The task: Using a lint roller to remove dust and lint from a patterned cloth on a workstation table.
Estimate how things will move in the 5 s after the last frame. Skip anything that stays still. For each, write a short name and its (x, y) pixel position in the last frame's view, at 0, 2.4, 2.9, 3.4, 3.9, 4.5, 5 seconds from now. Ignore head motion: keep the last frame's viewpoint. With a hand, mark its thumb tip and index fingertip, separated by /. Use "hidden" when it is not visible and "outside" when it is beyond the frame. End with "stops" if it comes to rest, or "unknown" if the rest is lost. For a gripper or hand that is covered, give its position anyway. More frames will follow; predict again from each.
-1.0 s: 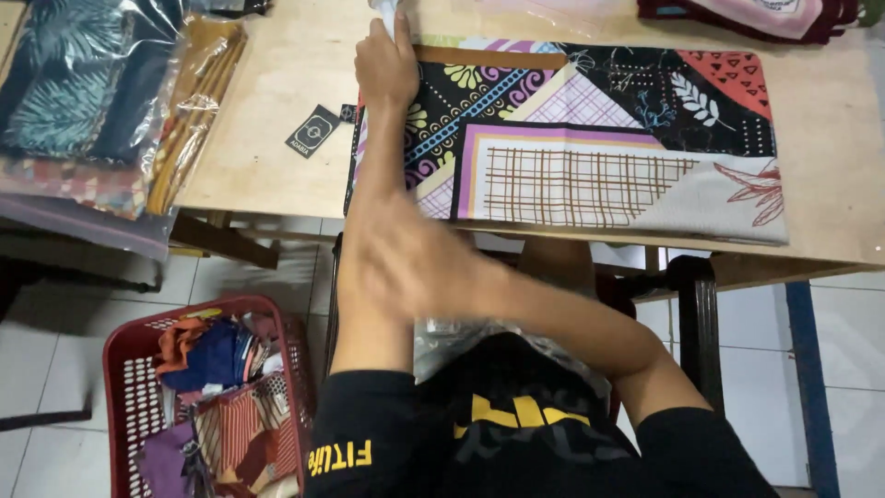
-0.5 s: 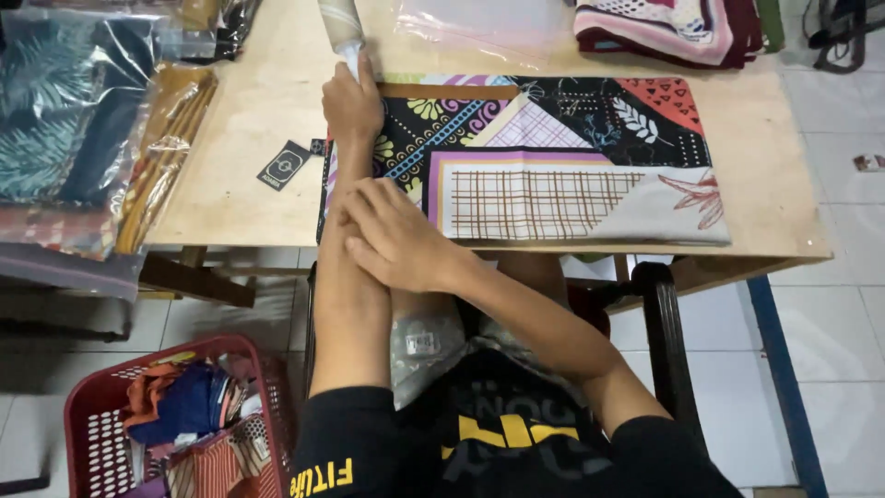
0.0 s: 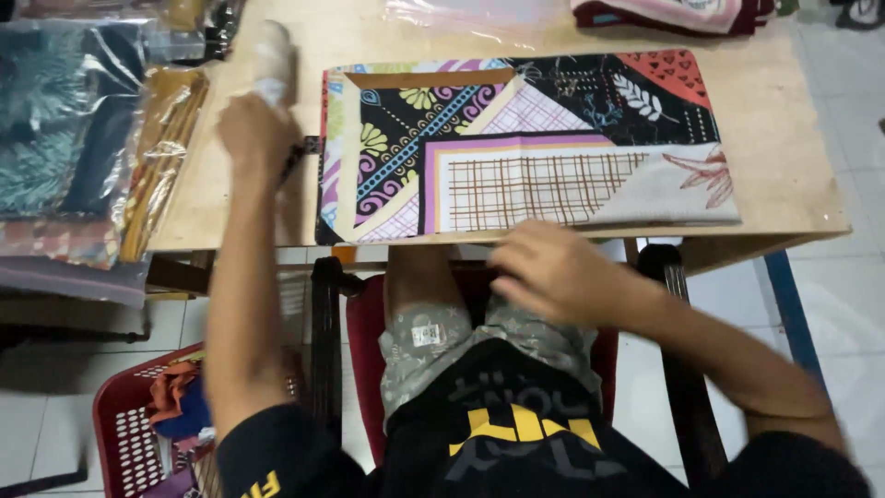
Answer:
lint roller with white handle: (272, 80) (251, 84) (251, 84) (251, 84) (251, 84) (251, 84) (319, 20)
folded multicolor patchwork-print cloth with tag: (523, 145) (560, 245) (534, 157) (536, 135) (535, 136) (523, 133) (523, 133)
left hand: (289, 98)/(269, 119) (294, 139)/(292, 126) (362, 62)/(351, 75) (366, 45)/(354, 61) (363, 45)/(350, 59) (263, 89)/(215, 90) (339, 87)/(356, 108)
right hand: (495, 287)/(491, 267) (865, 146)/(831, 121) (714, 69)/(729, 91) (705, 54)/(722, 75) (701, 59)/(713, 65) (708, 39)/(718, 52) (630, 84)/(620, 90)

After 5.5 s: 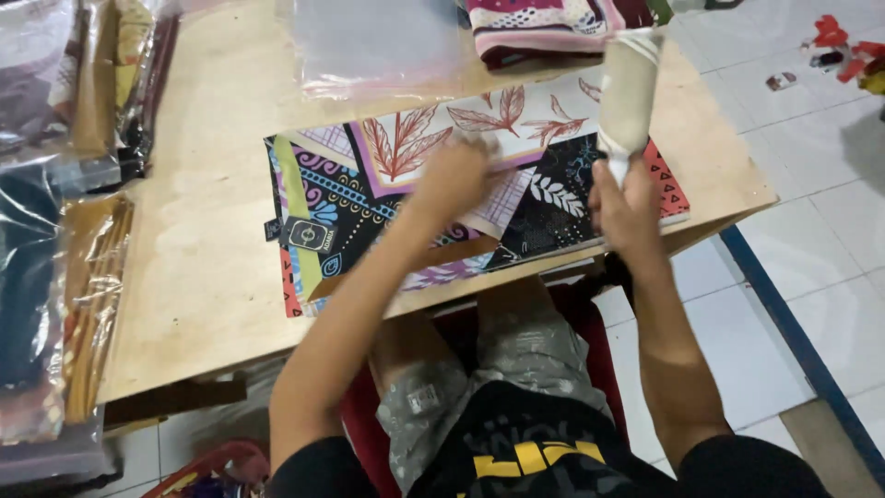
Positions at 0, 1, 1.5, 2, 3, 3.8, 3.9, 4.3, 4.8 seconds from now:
lint roller with white handle: (622, 131) (529, 131) (681, 110) (657, 163) (612, 233) (686, 231) (698, 224) (689, 223) (726, 206)
left hand: (508, 175)/(487, 168) (450, 135)/(434, 96) (453, 137)/(434, 94) (460, 142)/(445, 105) (452, 142)/(449, 120) stops
right hand: (588, 158)/(591, 175) (535, 153)/(560, 146) (662, 127)/(682, 151) (648, 186)/(673, 199) (624, 262)/(649, 263) (690, 256)/(720, 271) (696, 248)/(728, 266) (690, 251)/(724, 266) (715, 240)/(757, 258)

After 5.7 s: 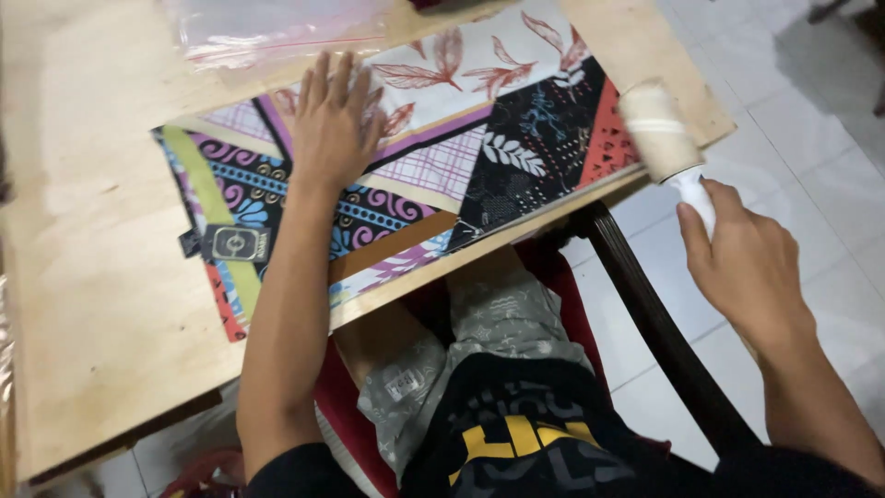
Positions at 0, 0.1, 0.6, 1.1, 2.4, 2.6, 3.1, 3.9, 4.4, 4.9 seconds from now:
lint roller with white handle: (673, 158) (638, 158) (471, 216) (478, 202) (171, 247) (197, 216) (266, 134) (351, 85) (140, 164) (285, 132)
left hand: (385, 103)/(371, 72) (394, 100)/(378, 82) (502, 266)/(476, 273) (482, 243)/(475, 248) (218, 276)/(217, 280) (239, 249)/(242, 254) (293, 172)/(294, 186) (364, 124)/(356, 137) (185, 193)/(192, 207) (307, 188)/(305, 188)
right hand: (680, 213)/(696, 190) (653, 222)/(654, 196) (511, 314)/(501, 243) (523, 53)/(523, 9) (523, 57)/(520, 20) (523, 58)/(521, 21) (526, 56)/(522, 20) stops

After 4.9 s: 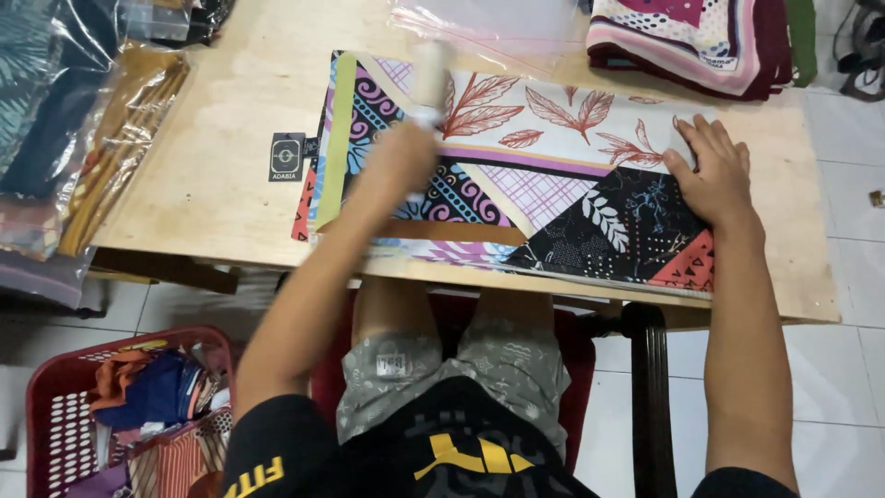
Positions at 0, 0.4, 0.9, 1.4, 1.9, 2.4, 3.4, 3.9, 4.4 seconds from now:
lint roller with white handle: (427, 102) (343, 87) (240, 83) (254, 93) (254, 93) (254, 93) (248, 92) (521, 132) (315, 80)
left hand: (415, 155)/(413, 156) (351, 133)/(345, 138) (266, 112)/(244, 121) (348, 86)/(335, 84) (345, 57)/(337, 65) (413, 79)/(378, 36) (270, 123)/(222, 87) (509, 161)/(495, 124) (316, 111)/(309, 110)
right hand: (667, 149)/(676, 120) (667, 147)/(678, 119) (668, 146)/(683, 116) (730, 179)/(752, 189) (744, 266)/(745, 303) (706, 201)/(743, 192) (630, 123)/(664, 99) stops

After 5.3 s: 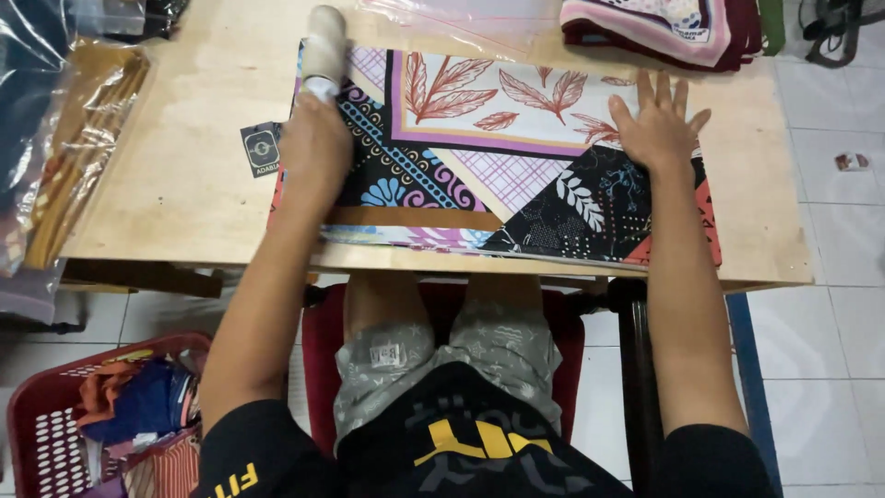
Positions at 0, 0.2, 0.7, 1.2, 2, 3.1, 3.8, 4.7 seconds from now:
lint roller with white handle: (322, 75) (306, 59) (576, 61) (660, 68) (608, 94) (461, 148) (717, 124) (551, 189)
left hand: (328, 100)/(318, 111) (315, 86)/(306, 101) (567, 98)/(578, 89) (491, 102)/(493, 64) (491, 99)/(493, 63) (455, 98)/(463, 62) (455, 98)/(453, 63) (454, 91)/(448, 52)
right hand: (615, 94)/(644, 69) (618, 91)/(651, 65) (577, 109)/(536, 88) (574, 105)/(587, 134) (544, 119)/(544, 143) (485, 186)/(497, 200) (696, 149)/(719, 164) (560, 230)/(587, 239)

